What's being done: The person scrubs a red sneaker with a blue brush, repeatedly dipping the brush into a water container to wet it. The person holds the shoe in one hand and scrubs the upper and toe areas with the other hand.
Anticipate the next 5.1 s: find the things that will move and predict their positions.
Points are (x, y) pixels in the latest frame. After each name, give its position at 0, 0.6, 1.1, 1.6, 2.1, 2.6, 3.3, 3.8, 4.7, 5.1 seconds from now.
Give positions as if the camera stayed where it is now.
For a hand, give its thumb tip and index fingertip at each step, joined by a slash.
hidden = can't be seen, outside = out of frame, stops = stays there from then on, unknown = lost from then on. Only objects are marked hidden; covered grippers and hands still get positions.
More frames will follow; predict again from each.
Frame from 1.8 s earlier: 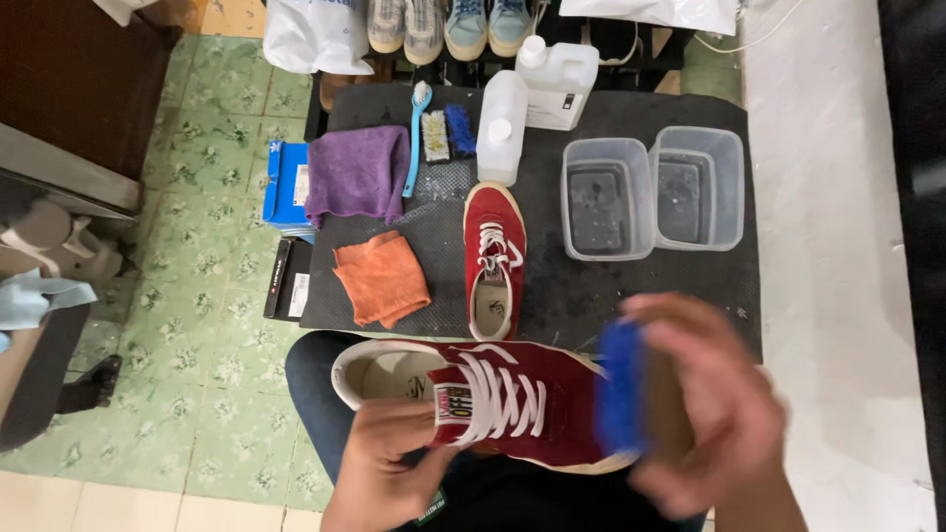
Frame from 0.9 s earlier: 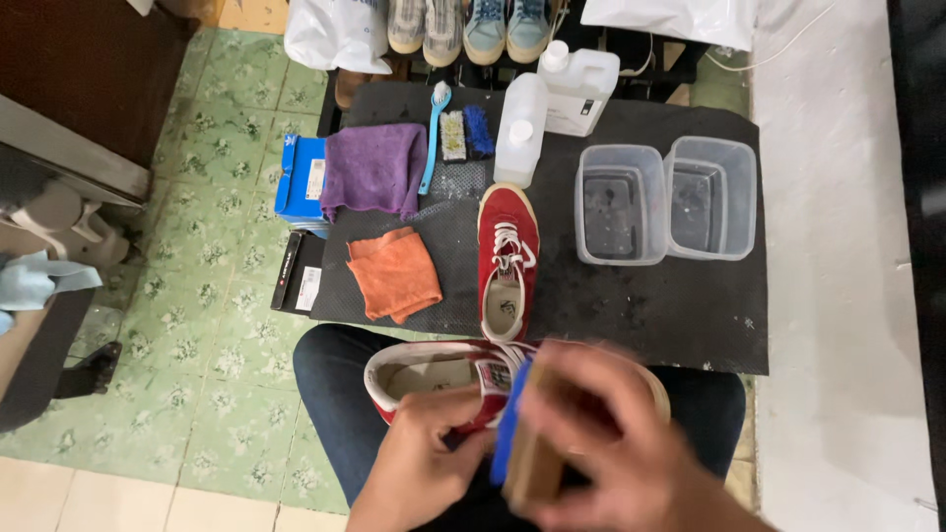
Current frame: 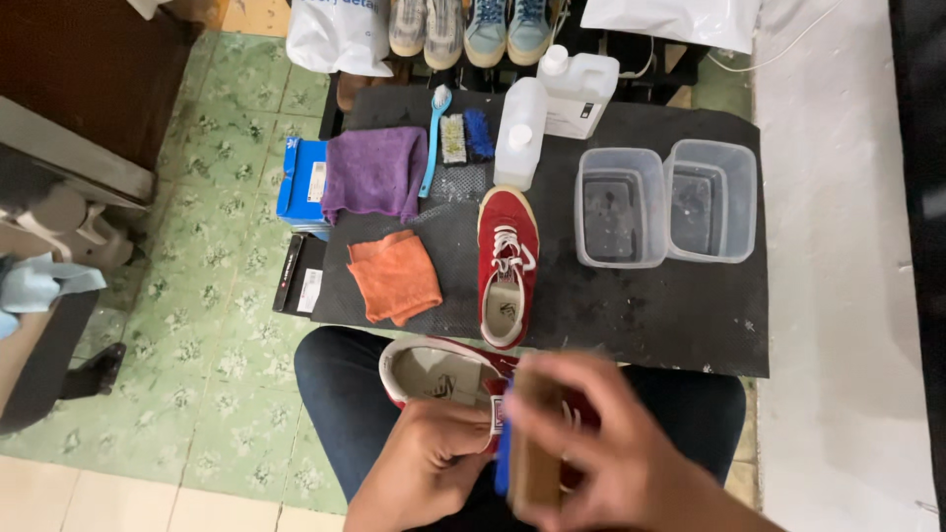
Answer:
red sneaker with white laces: (495, 406) (510, 420) (504, 409) (495, 391) (506, 388) (499, 382) (508, 367) (514, 357) (528, 370) (532, 383)
wooden brush with blue bristles: (529, 440) (546, 391) (542, 410) (521, 436) (547, 413) (548, 389) (556, 377) (545, 408) (570, 405) (598, 339)
left hand: (499, 430)/(462, 460) (479, 435)/(466, 464) (502, 437)/(482, 456) (481, 435)/(492, 451) (494, 420)/(489, 432) (498, 373)/(502, 350) (522, 395)/(508, 366) (513, 420)/(515, 399) (539, 421)/(523, 414) (534, 416)/(514, 407)
right hand: (514, 513)/(508, 407) (536, 441)/(527, 341) (521, 466)/(525, 370) (505, 511)/(502, 409) (537, 483)/(530, 381) (536, 440)/(535, 354) (542, 433)/(538, 347) (547, 477)/(518, 385) (559, 481)/(550, 390) (567, 394)/(591, 318)

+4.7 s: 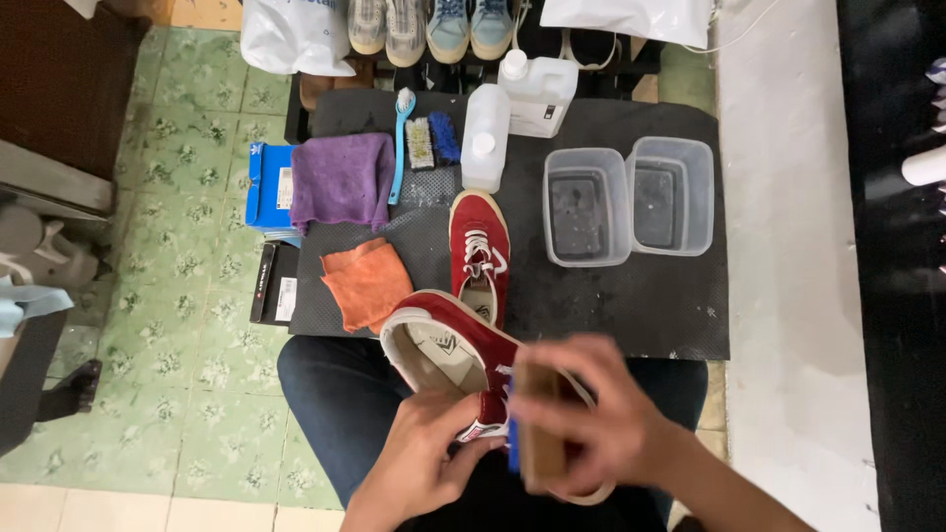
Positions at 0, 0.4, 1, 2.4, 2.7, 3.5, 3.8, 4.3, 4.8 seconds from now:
red sneaker with white laces: (495, 387) (501, 397) (501, 374) (465, 409) (445, 414) (440, 410) (442, 404) (446, 407) (454, 404)
wooden brush with blue bristles: (535, 418) (558, 357) (520, 408) (595, 224) (577, 212) (603, 207) (587, 231) (583, 237) (584, 252)
left hand: (507, 435)/(492, 429) (503, 429)/(484, 422) (456, 441)/(475, 371) (441, 455)/(429, 403) (417, 435)/(441, 408) (422, 423)/(432, 390) (430, 420)/(439, 390) (428, 422)/(438, 392) (437, 418)/(444, 391)
right hand: (528, 490)/(516, 407) (532, 408)/(549, 339) (507, 467)/(502, 394) (582, 258)/(595, 184) (577, 236)/(572, 181) (593, 241)/(603, 181) (581, 256)/(589, 200) (574, 256)/(571, 220) (577, 257)/(571, 232)

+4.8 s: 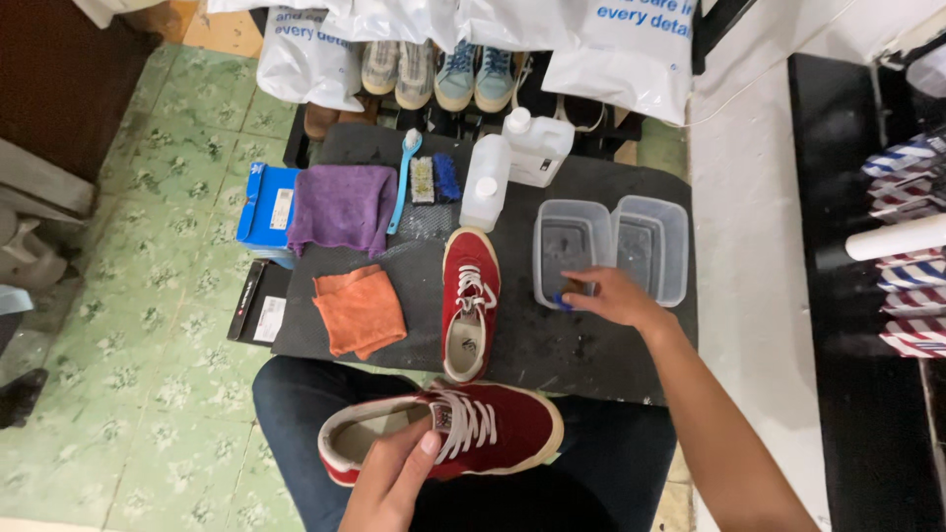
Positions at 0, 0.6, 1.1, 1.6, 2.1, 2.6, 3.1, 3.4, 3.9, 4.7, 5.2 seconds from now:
red sneaker with white laces: (446, 432) (447, 435) (448, 438) (445, 439) (449, 438) (464, 433) (466, 429) stops
wooden brush with blue bristles: (571, 294) (563, 290) (559, 285) (558, 288) (556, 289) (555, 289) (554, 289) (552, 287) (556, 288) (584, 256) (620, 240)
left hand: (430, 445)/(436, 419) (429, 450)/(436, 419) (430, 451)/(437, 420) (430, 454)/(435, 425) (431, 452)/(438, 422) (445, 446)/(450, 417) (445, 437)/(452, 408) (439, 441)/(446, 409) (444, 436)/(452, 411) stops
right hand: (564, 298)/(559, 274) (548, 311)/(550, 280) (535, 311)/(566, 275) (561, 313)/(564, 286) (547, 310)/(565, 286) (552, 308)/(563, 288) (557, 309)/(560, 284) (557, 308)/(561, 289) (545, 327)/(559, 282) (574, 268)/(591, 255) (604, 252)/(634, 232)

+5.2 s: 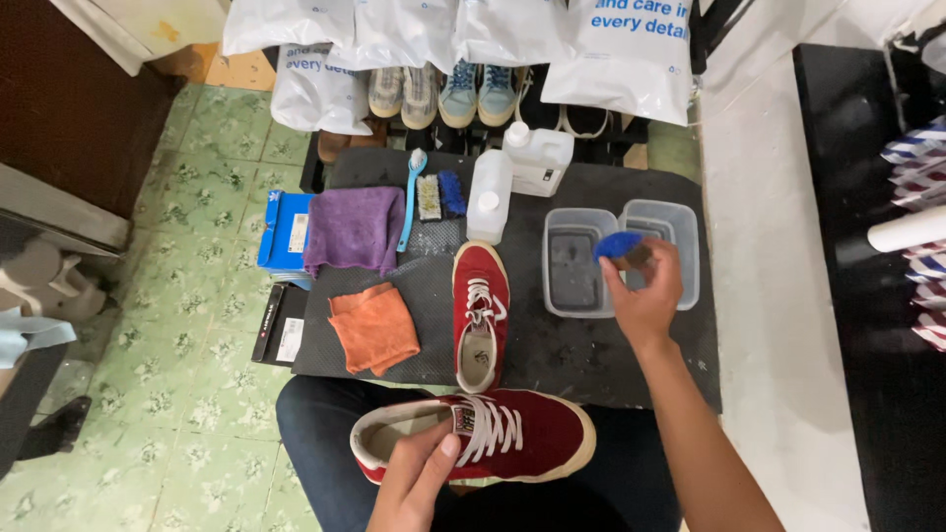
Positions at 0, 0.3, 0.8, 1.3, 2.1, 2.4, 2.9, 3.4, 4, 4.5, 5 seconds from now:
wooden brush with blue bristles: (622, 248) (602, 259) (622, 234) (641, 222) (614, 272) (612, 273) (606, 268) (587, 273) (566, 297) stops
left hand: (451, 446)/(461, 419) (450, 451)/(458, 421) (450, 451)/(458, 426) (451, 454)/(458, 426) (453, 458)/(461, 428) (454, 458)/(460, 429) (460, 463)/(467, 437) (458, 466)/(465, 440) (453, 463)/(458, 432) (463, 451)/(470, 472) (426, 442)/(444, 414)
right hand: (606, 260)/(636, 239) (588, 271)/(609, 261) (609, 244)/(632, 229) (624, 235)/(661, 209) (599, 280)/(624, 267) (598, 283)/(623, 269) (593, 276)/(613, 264) (585, 289)/(593, 253) (561, 325)/(562, 287) (558, 321)/(569, 293) (561, 310)/(566, 272)

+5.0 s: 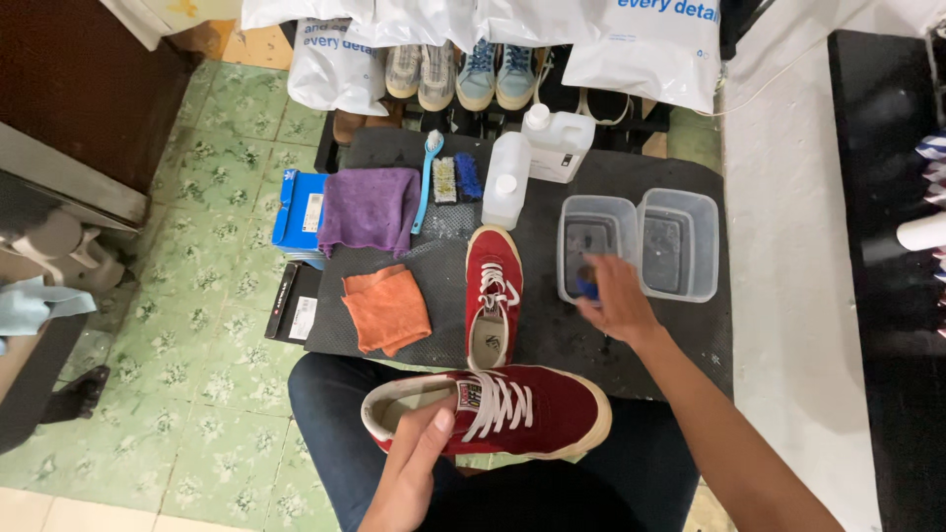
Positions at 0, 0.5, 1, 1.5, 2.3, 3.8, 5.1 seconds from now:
wooden brush with blue bristles: (588, 282) (639, 256) (648, 247) (638, 260) (619, 269) (485, 433) (520, 419)
left hand: (441, 420)/(459, 393) (445, 393)/(471, 378) (435, 401)/(452, 379) (454, 481)/(442, 393) (434, 405)/(455, 381) (439, 382)/(513, 393) (459, 417)/(474, 404)
right hand: (577, 297)/(584, 259) (642, 245)/(645, 239) (639, 272)/(661, 231) (613, 283)/(651, 243) (601, 279)/(631, 248) (491, 502)/(471, 443) (514, 487)/(510, 411)

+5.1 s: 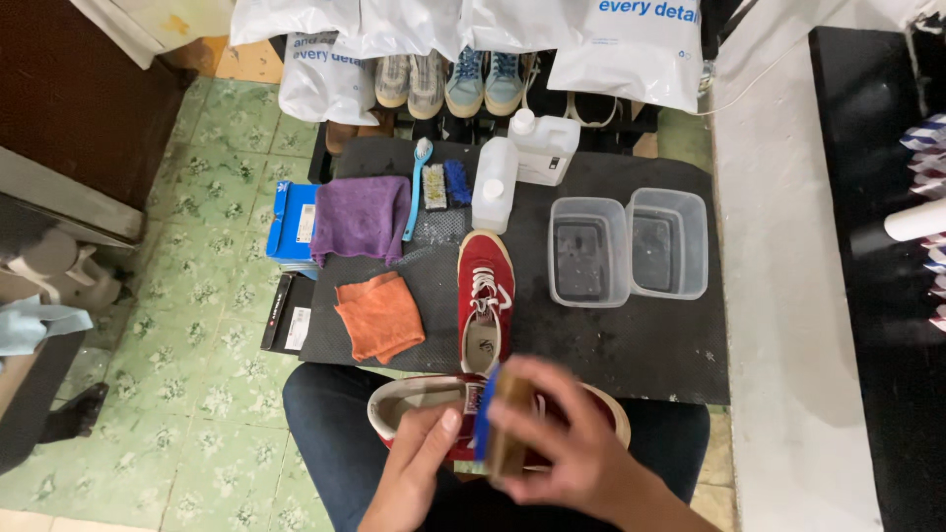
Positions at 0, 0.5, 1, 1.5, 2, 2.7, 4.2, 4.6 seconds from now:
red sneaker with white laces: (480, 417) (469, 415) (493, 433) (490, 434) (477, 432) (489, 427) (479, 419) (479, 426)
wooden brush with blue bristles: (504, 420) (507, 426) (533, 399) (522, 413) (511, 451) (533, 396) (490, 450) (484, 431)
left hand: (447, 421)/(463, 408) (473, 426)/(445, 460) (475, 464)/(445, 482) (467, 469)/(445, 485) (466, 465)/(442, 485) (486, 441)/(455, 470) (442, 387)/(487, 402) (440, 386)/(496, 416)
right hand: (501, 489)/(494, 412) (509, 491)/(509, 389) (528, 449)/(520, 368) (538, 482)/(511, 380) (508, 522)/(490, 446) (524, 456)/(525, 388) (496, 529)/(474, 442) (481, 492)/(470, 423)

